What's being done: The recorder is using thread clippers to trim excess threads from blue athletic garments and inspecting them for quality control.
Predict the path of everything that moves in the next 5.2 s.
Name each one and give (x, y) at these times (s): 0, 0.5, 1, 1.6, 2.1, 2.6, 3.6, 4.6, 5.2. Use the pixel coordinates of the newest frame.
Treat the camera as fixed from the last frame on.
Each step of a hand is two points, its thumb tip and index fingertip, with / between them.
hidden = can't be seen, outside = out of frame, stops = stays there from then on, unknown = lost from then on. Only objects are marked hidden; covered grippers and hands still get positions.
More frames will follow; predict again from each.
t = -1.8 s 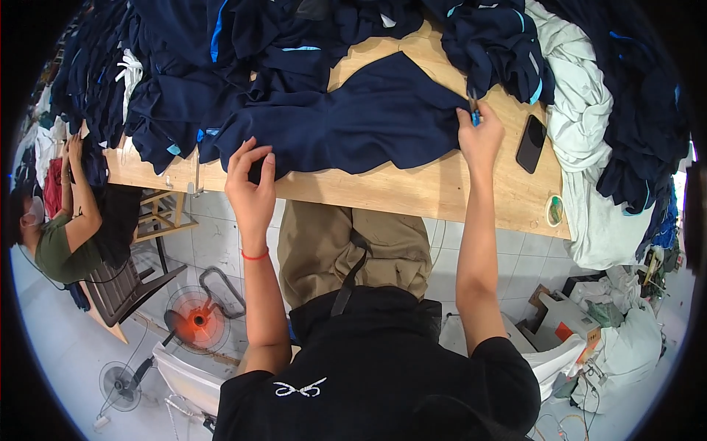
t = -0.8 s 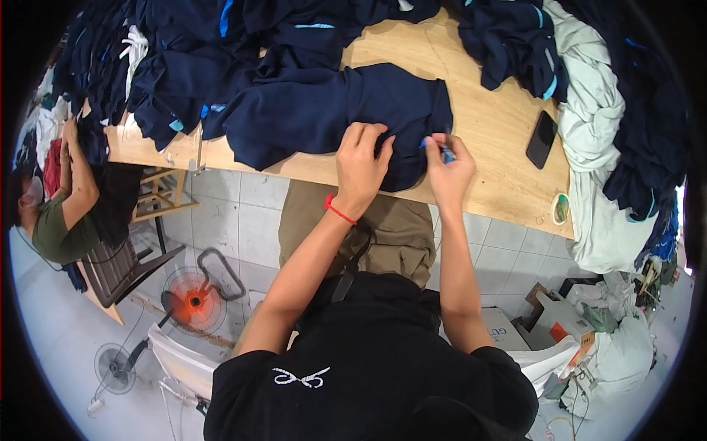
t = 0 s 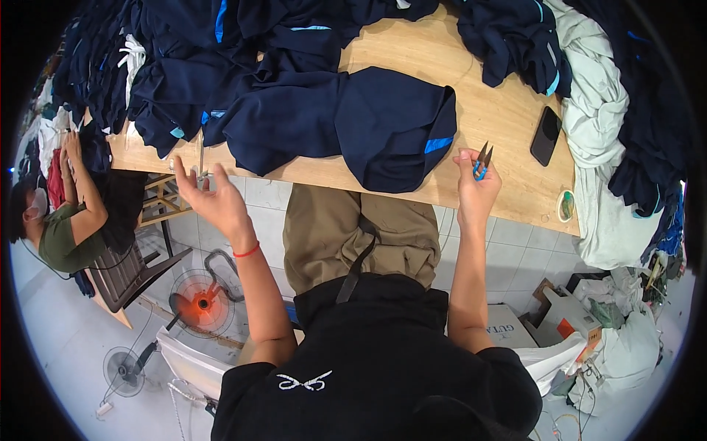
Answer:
navy athletic garment with blue trim: (342, 121) (348, 123) (332, 156) (338, 134) (347, 133) (345, 142) (335, 139) stops
blue-handled thread clippers: (483, 163) (486, 167) (507, 166) (477, 177) (468, 182) (476, 173) (413, 208) (407, 207) (402, 207)
left hand: (220, 154)/(211, 149) (332, 133)/(338, 131) (253, 162)/(257, 180) (247, 151)/(258, 134) (248, 153)/(267, 134) (312, 179)/(319, 175) (349, 198)/(350, 172) (352, 203)/(353, 176) (355, 205)/(357, 182)
right hand: (461, 152)/(461, 153) (467, 160)/(467, 159) (502, 172)/(494, 170) (474, 167)/(469, 167) (455, 163)/(448, 168) (451, 159)/(444, 157) (382, 211)/(406, 193) (378, 214)/(398, 197) (383, 205)/(398, 192)

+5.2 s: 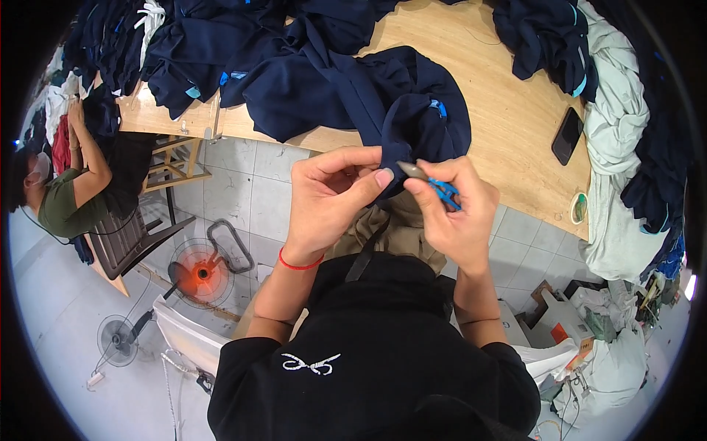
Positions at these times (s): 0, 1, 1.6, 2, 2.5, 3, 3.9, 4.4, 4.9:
blue-handled thread clippers: (432, 183) (527, 178) (514, 179) (458, 191) (473, 178) (430, 188) (535, 181) (471, 119) (488, 169)
left hand: (385, 175)/(388, 151) (376, 176)/(379, 149) (368, 172)/(372, 145) (380, 175)/(383, 146) (382, 176)/(383, 148) (375, 174)/(376, 140) (298, 138)/(286, 121) (413, 163)/(421, 163) (358, 145)/(392, 129)
right hand: (413, 179)/(430, 168) (487, 156)/(492, 164) (481, 159)/(482, 163) (402, 189)/(415, 168) (446, 161)/(440, 165) (405, 185)/(426, 176) (519, 165)/(515, 164) (453, 111)/(456, 102) (458, 147)/(453, 129)

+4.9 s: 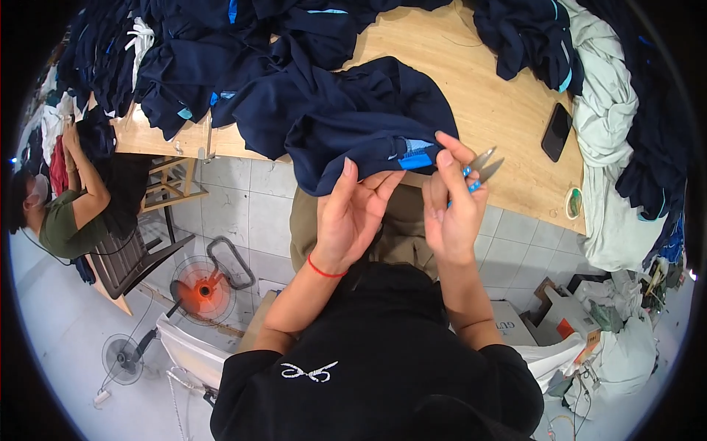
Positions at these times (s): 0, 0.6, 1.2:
blue-handled thread clippers: (476, 173) (459, 225) (469, 198)
left hand: (346, 158)/(378, 140) (377, 191)/(369, 166) (379, 191)/(372, 168)
right hand: (444, 154)/(439, 136) (414, 193)/(423, 179) (432, 180)/(436, 175)

